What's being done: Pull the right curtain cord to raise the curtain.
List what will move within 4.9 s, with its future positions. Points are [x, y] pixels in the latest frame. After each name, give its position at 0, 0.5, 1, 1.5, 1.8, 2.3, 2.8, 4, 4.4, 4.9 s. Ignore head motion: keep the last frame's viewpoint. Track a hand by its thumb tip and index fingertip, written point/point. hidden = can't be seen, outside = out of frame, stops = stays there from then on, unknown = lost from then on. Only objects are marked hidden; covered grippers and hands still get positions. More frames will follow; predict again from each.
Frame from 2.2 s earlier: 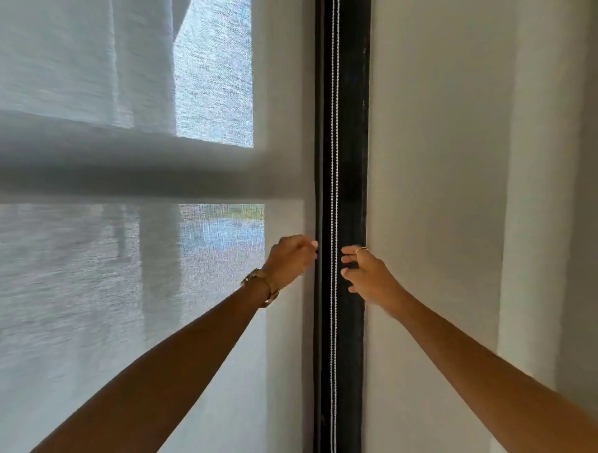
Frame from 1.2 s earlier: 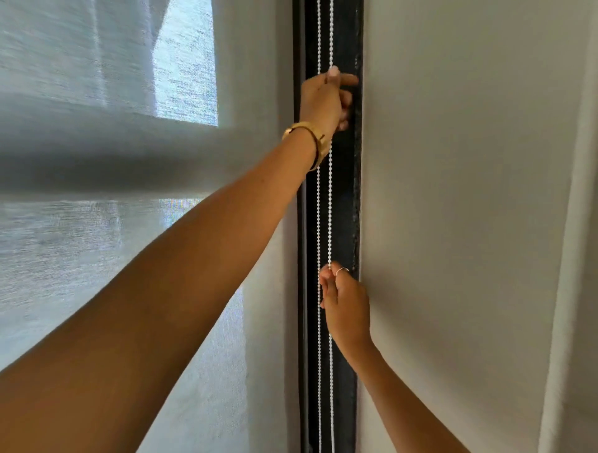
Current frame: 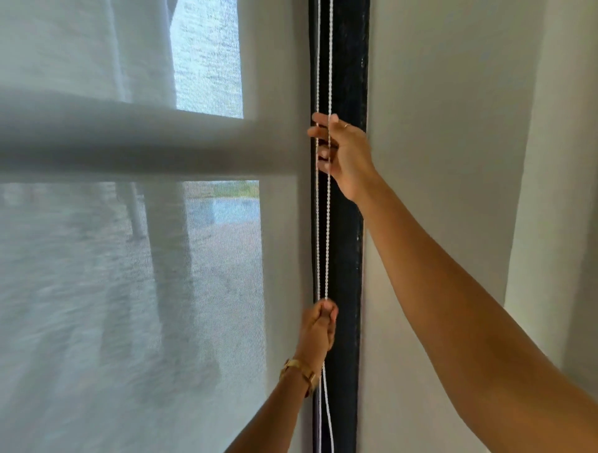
white beaded cord: [327, 224] [346, 210] [336, 236] [335, 225] [336, 246] [336, 223] [332, 222] [332, 223] [351, 212] [342, 239]
grey roller blind: [155, 224] [152, 236] [155, 220] [155, 229] [153, 229] [151, 219] [155, 215] [145, 188] [150, 162] [143, 124]
left hand: [329, 303]/[334, 323] [319, 237]/[341, 234] [331, 139]/[351, 148] [333, 256]/[345, 271] [330, 311]/[347, 320] [335, 119]/[347, 121] [325, 106]/[345, 114] [324, 222]/[345, 222] [344, 105]/[367, 116] [339, 144]/[360, 156]
right hand: [332, 121]/[311, 124] [345, 224]/[332, 235] [332, 281]/[315, 295] [342, 141]/[323, 145] [337, 171]/[321, 183] [334, 241]/[324, 259] [342, 258]/[321, 266] [338, 163]/[328, 172] [347, 250]/[339, 268] [346, 306]/[328, 325]

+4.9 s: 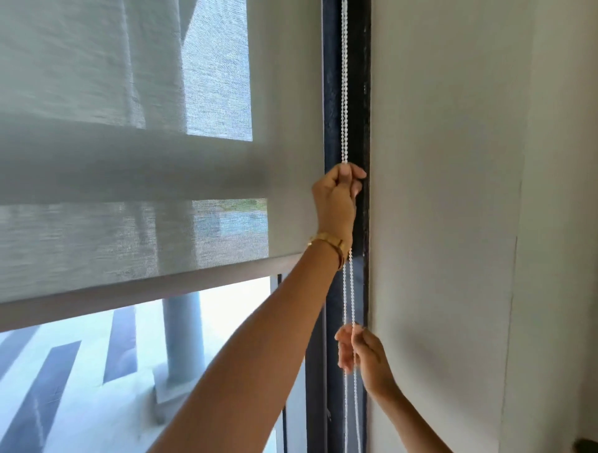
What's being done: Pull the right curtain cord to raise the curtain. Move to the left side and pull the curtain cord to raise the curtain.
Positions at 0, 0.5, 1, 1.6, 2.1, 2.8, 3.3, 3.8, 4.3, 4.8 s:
white beaded cord: [349, 257] [350, 220] [344, 238] [352, 244] [355, 238] [352, 244] hidden hidden hidden hidden
grey roller blind: [162, 149] [164, 113] [167, 104] [169, 103] [157, 97] [157, 97] [157, 97] [157, 97] hidden hidden
left hand: [344, 166]/[364, 177] [345, 266]/[360, 278] [343, 293]/[359, 307] [347, 286]/[364, 291] [362, 293]/[353, 290] [233, 328]/[229, 318] unknown
right hand: [353, 322]/[336, 341] [369, 144]/[345, 152] [342, 189]/[334, 194] [351, 198]/[336, 198] [373, 209]/[364, 201] [265, 300]/[263, 299] unknown

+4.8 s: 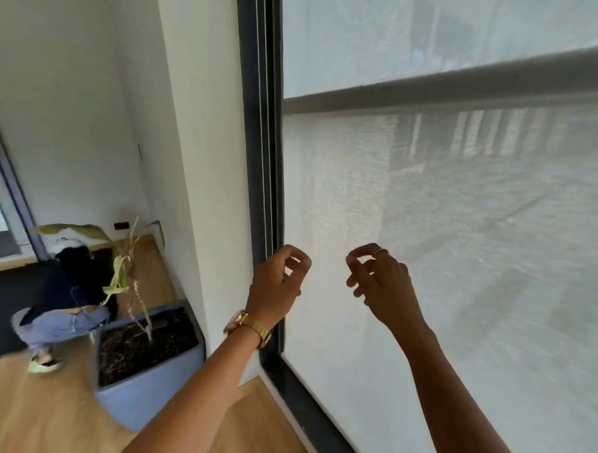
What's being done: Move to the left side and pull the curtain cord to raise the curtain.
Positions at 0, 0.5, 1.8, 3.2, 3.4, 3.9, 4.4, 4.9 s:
white beaded cord: [266, 140] [266, 140] [254, 128] [241, 162] [247, 143] [246, 152] [247, 127] [243, 155]
grey roller blind: [444, 215] [444, 215] [444, 215] [277, 143] [278, 151] [274, 149] [279, 139] [278, 138]
left hand: [309, 257]/[308, 262] [247, 186]/[248, 187] [255, 134]/[260, 134] [254, 124]/[250, 129] [256, 146]/[253, 152] [243, 140]/[255, 139] [242, 66]/[252, 66] [249, 120]/[249, 125]
right hand: [349, 256]/[349, 261] [267, 186]/[267, 190] [258, 86]/[252, 92] [242, 62]/[242, 68] [245, 53]/[238, 63] [250, 97]/[243, 107] [250, 132]/[244, 140] [262, 136]/[251, 139]

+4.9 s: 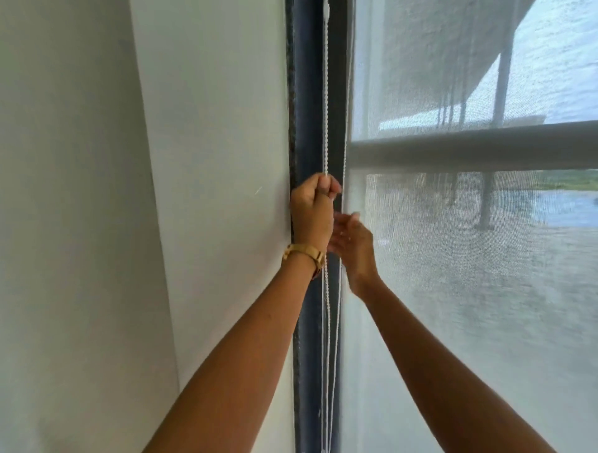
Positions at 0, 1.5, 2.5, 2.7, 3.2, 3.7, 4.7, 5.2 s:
white beaded cord: [326, 262] [323, 243] [322, 241] [324, 243] [326, 237] [309, 281] [330, 249] [328, 230]
grey roller blind: [472, 224] [490, 235] [476, 200] [477, 196] [456, 169] [444, 159] [462, 123] [471, 102]
left hand: [322, 180]/[339, 192] [325, 113]/[349, 130] [321, 272]/[339, 287] [310, 244]/[336, 252] [324, 118]/[338, 129] [312, 182]/[326, 196] [315, 172]/[348, 184] [328, 136]/[350, 153]
right hand: [352, 213]/[323, 220] [321, 280]/[315, 300] [328, 177]/[312, 177] [330, 203]/[322, 201] [323, 289]/[322, 298] [345, 224]/[320, 223] [336, 195]/[332, 198] [327, 255]/[325, 261]

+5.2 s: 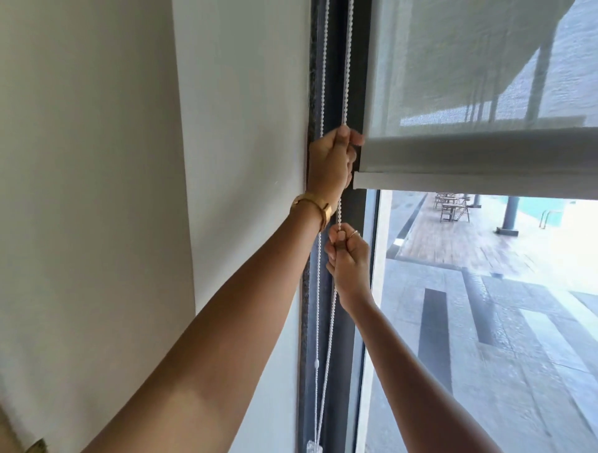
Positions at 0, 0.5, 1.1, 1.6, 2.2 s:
white beaded cord: [338, 219] [334, 223] [326, 211] [322, 222] [321, 199]
grey roller blind: [481, 98] [484, 70] [488, 53] [516, 48] [516, 48]
left hand: [343, 129]/[363, 145] [331, 157]/[348, 173] [315, 166]/[326, 181] [311, 171]/[321, 187] [329, 219]/[314, 197]
right hand: [337, 244]/[333, 249] [331, 244]/[323, 263] [309, 249]/[304, 264] [318, 264]/[301, 264] [345, 254]/[334, 253]

